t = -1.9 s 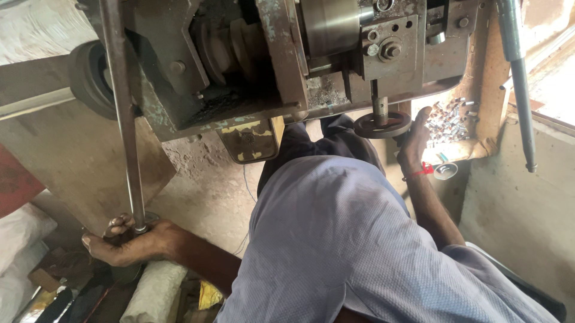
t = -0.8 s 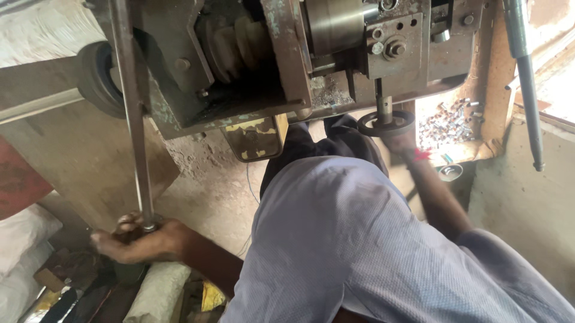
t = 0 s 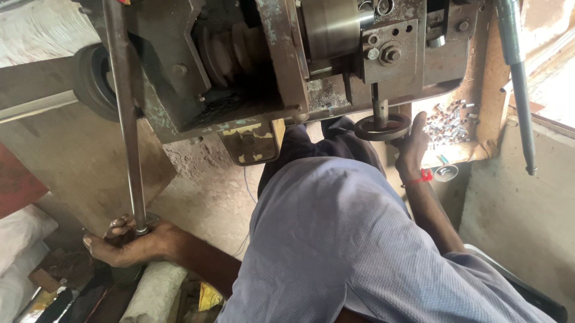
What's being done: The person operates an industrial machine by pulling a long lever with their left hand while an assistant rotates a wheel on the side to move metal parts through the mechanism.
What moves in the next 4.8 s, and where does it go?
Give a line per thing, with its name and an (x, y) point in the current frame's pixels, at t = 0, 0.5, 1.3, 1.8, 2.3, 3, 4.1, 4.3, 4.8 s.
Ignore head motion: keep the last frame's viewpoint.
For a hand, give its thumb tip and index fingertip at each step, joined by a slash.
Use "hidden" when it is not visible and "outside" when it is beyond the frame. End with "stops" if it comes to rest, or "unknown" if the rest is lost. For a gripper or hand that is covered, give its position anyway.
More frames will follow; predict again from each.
left hand: (88, 242)/(88, 230) (91, 245)/(88, 231) (100, 251)/(95, 234) (89, 249)/(88, 231) (91, 244)/(91, 232) (98, 250)/(91, 231) (93, 248)/(89, 228) stops
right hand: (426, 115)/(395, 117) (416, 116)/(393, 123) (374, 129)/(372, 126) (379, 130)/(380, 122) (429, 115)/(396, 117) (376, 134)/(370, 138) (392, 132)/(388, 124) (365, 137)/(362, 129) (429, 113)/(396, 119)

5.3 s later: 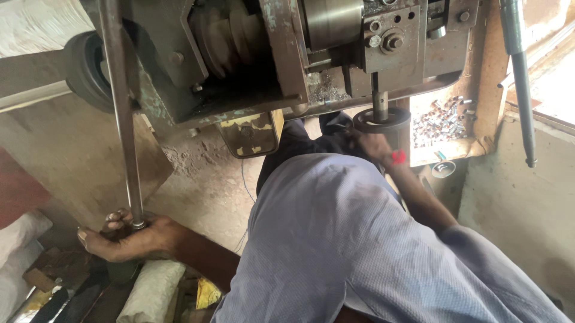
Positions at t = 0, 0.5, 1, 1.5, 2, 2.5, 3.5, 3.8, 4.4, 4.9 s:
left hand: (86, 242)/(84, 226) (131, 214)/(107, 239) (85, 242)/(81, 227) (89, 242)/(86, 227) (88, 244)/(87, 227) (89, 244)/(86, 224) (88, 240)/(95, 226) (89, 241)/(88, 228) (91, 241)/(89, 226) (96, 240)/(90, 226)
right hand: (356, 123)/(355, 120) (378, 124)/(373, 117) (388, 133)/(383, 124) (428, 109)/(393, 112) (433, 105)/(398, 120) (400, 124)/(392, 121) (355, 138)/(355, 130) (430, 109)/(398, 112) (385, 126)/(384, 124) (362, 142)/(358, 140)

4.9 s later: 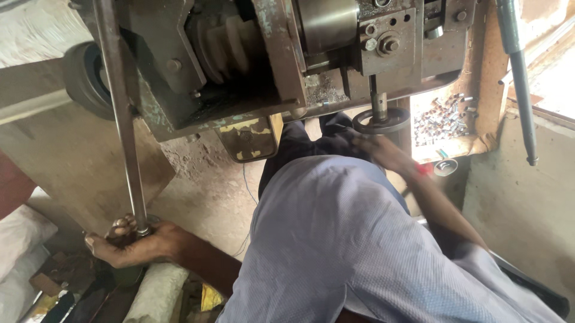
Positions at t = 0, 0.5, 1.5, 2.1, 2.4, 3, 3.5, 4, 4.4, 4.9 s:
right hand: (361, 142)/(357, 139) (367, 147)/(376, 129) (431, 106)/(396, 113) (396, 121)/(388, 130) (364, 128)/(367, 122) (379, 130)/(374, 121) (430, 108)/(395, 113) (426, 108)/(394, 117) (390, 122)/(385, 125) (371, 126)/(367, 115)

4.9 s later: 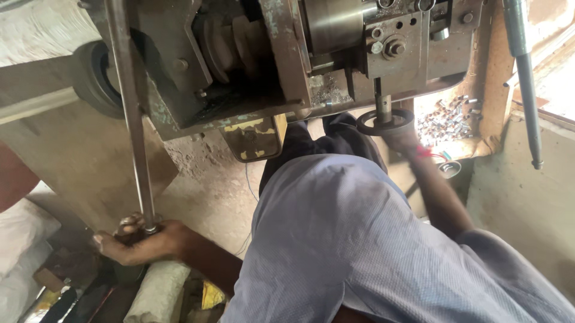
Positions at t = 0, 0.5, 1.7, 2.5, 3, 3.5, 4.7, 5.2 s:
left hand: (101, 243)/(100, 232) (88, 242)/(87, 232) (94, 241)/(98, 229) (90, 244)/(92, 233) stops
right hand: (372, 126)/(369, 115) (363, 133)/(360, 133) (363, 125)/(361, 125) (364, 139)/(362, 137) (399, 122)/(386, 124) (432, 108)/(398, 117) (370, 134)/(366, 134) (375, 139)/(369, 143)

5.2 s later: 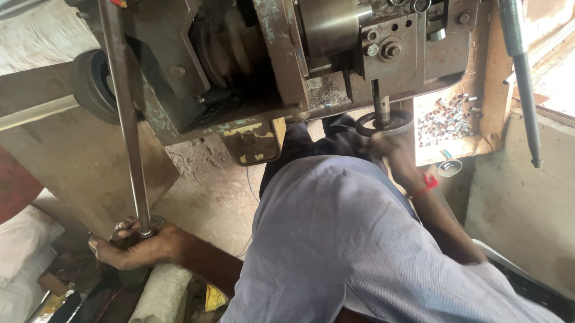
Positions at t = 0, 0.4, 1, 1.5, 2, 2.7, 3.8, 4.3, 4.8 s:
left hand: (95, 245)/(96, 234) (97, 244)/(99, 231) (99, 245)/(99, 232) (109, 248)/(101, 233) (95, 247)/(94, 235) (94, 245)/(92, 231) (104, 245)/(101, 232) (94, 248)/(94, 235) (94, 246)/(92, 234)
right hand: (375, 140)/(370, 144) (436, 109)/(400, 118) (374, 134)/(368, 136) (355, 135)/(359, 129) (382, 145)/(379, 139) (430, 111)/(395, 116) (354, 140)/(355, 131) (370, 152)/(369, 137) (413, 117)/(393, 120)

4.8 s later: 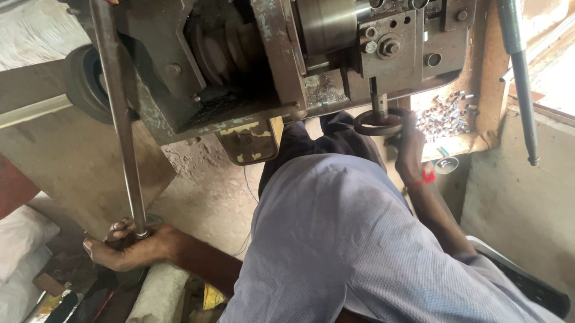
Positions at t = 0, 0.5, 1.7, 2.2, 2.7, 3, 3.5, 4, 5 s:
right hand: (412, 115)/(391, 118) (434, 105)/(396, 112) (354, 136)/(352, 130) (383, 130)/(379, 132) (427, 105)/(393, 114) (395, 120)/(383, 129) (365, 142)/(363, 140) (369, 140)/(366, 129) (432, 105)/(395, 111)

